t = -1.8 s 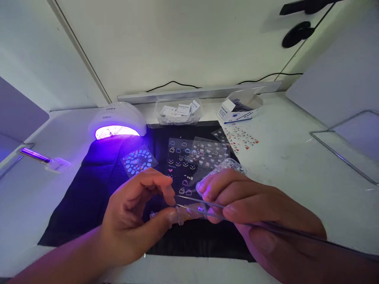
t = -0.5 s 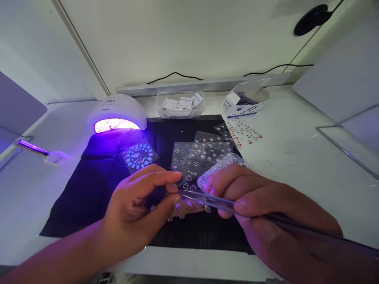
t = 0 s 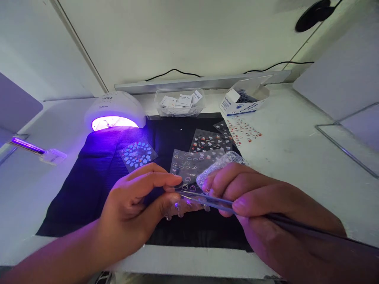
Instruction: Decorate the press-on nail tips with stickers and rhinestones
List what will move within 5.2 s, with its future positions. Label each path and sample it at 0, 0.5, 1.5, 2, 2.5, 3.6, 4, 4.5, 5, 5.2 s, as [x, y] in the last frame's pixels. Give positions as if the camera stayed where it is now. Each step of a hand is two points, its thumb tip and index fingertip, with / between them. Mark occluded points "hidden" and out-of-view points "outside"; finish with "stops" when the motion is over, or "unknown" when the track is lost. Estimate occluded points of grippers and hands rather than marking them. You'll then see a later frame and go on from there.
blue long tweezers: [278, 219] [277, 219] [282, 218] [282, 230] [280, 231] hidden hidden [298, 218] [284, 196] [288, 207]
clear sticker sheet with cartoon outlines: [189, 179] [189, 181] [189, 183] [190, 183] [192, 185] [191, 187] [191, 185] [198, 181] [191, 204] [189, 205]
left hand: [178, 194]/[190, 183] [180, 196]/[191, 183] [181, 199]/[188, 188] [183, 207]/[186, 197] [187, 208]/[186, 201] [187, 214]/[189, 206] [181, 209]/[189, 200] [175, 198]/[180, 193] [177, 199]/[184, 190] [177, 198]/[187, 196]
right hand: [240, 214]/[236, 224] [244, 215]/[234, 226] [255, 215]/[241, 222] [251, 228]/[248, 242] [257, 230]/[243, 251] unknown

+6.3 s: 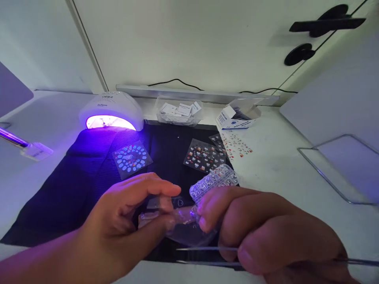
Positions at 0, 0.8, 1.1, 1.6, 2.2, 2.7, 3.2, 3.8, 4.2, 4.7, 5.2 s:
blue long tweezers: [283, 259] [267, 226] [266, 230] [267, 234] [268, 235] [269, 235] [268, 235] [269, 242] hidden hidden [271, 258]
clear sticker sheet with cartoon outlines: [185, 218] [180, 219] [183, 221] [183, 223] [183, 222] [184, 223] [185, 222] [185, 224] [186, 224] [187, 226] [184, 223]
left hand: [173, 215]/[188, 194] [172, 211]/[186, 210] [169, 213]/[186, 216] [173, 216]/[187, 216] [171, 217]/[189, 217] [171, 218]/[188, 221] [170, 218]/[189, 221] [170, 219]/[189, 220] [171, 219]/[190, 218] [171, 222]/[191, 218] [167, 220]/[189, 214]

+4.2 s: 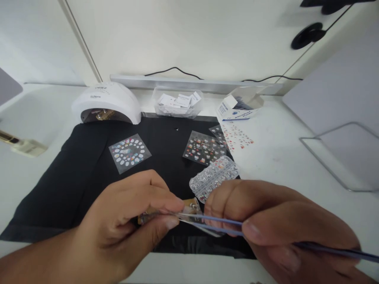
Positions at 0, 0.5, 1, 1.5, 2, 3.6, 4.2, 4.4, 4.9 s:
clear sticker sheet with cartoon outlines: [185, 219] [187, 220] [183, 218] [182, 216] [183, 217] [182, 218] [179, 219] [176, 207] [183, 186]
left hand: [170, 213]/[190, 212] [170, 216]/[191, 212] [166, 214]/[189, 208] [161, 214]/[179, 219] [163, 214]/[181, 219] [164, 215]/[179, 219] [163, 206]/[169, 200] [161, 193]/[165, 193] [163, 189]/[156, 185]

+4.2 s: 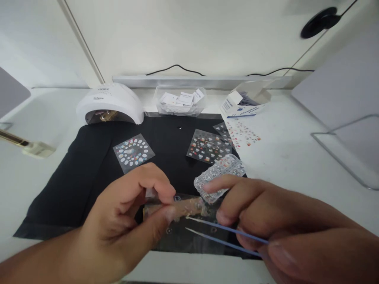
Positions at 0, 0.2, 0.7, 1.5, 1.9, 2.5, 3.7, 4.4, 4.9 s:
clear sticker sheet with cartoon outlines: [184, 219] [180, 207] [186, 186] [191, 206] [185, 186] [193, 190] [192, 193] [181, 181] [184, 161]
left hand: [167, 206]/[173, 201] [165, 194]/[169, 194] [166, 189]/[159, 186] [172, 215]/[181, 199] [175, 199]/[169, 193] [176, 212]/[172, 183] [177, 212]/[190, 185] [165, 189]/[174, 176] [165, 193]/[171, 170]

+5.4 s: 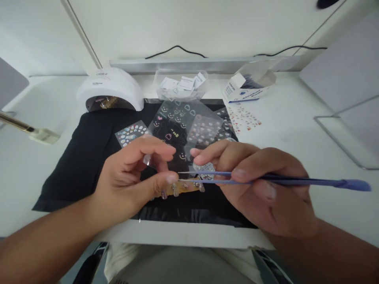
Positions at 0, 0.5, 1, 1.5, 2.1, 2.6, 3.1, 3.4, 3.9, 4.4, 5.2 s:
blue long tweezers: [272, 180] [288, 198] hidden hidden hidden [308, 196] [286, 195] [283, 201] [279, 210] [280, 204] [282, 204]
clear sticker sheet with cartoon outlines: [179, 138] [188, 137] [183, 141] [189, 140] [185, 142] [182, 144] [182, 147] [181, 149] [182, 148] [183, 150] [184, 152]
left hand: [176, 172]/[177, 153] [175, 174]/[180, 148] [172, 174]/[169, 147] [175, 175]/[180, 150] [171, 174]/[192, 156] [174, 172]/[189, 161] [171, 173]/[183, 165] [171, 173]/[184, 167] [171, 174]/[187, 168] [175, 179]/[189, 171] [175, 180]/[191, 172]
right hand: [258, 183]/[238, 182] [260, 207]/[229, 200] [268, 214]/[237, 210] [281, 222]/[244, 226] unknown

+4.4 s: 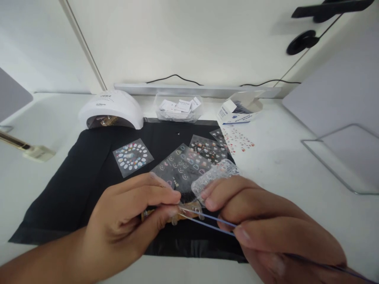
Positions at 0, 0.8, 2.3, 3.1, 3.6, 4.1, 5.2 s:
blue long tweezers: [275, 249] [278, 250] [269, 250] [266, 244] [263, 240] [256, 236] [260, 236]
left hand: [172, 208]/[186, 202] [172, 209]/[188, 203] [173, 209]/[186, 192] [171, 210]/[187, 190] [166, 208]/[184, 196] [171, 205]/[182, 193] [172, 207]/[182, 202]
right hand: [253, 250]/[229, 251] [259, 258]/[232, 256] [242, 252]/[229, 251] unknown

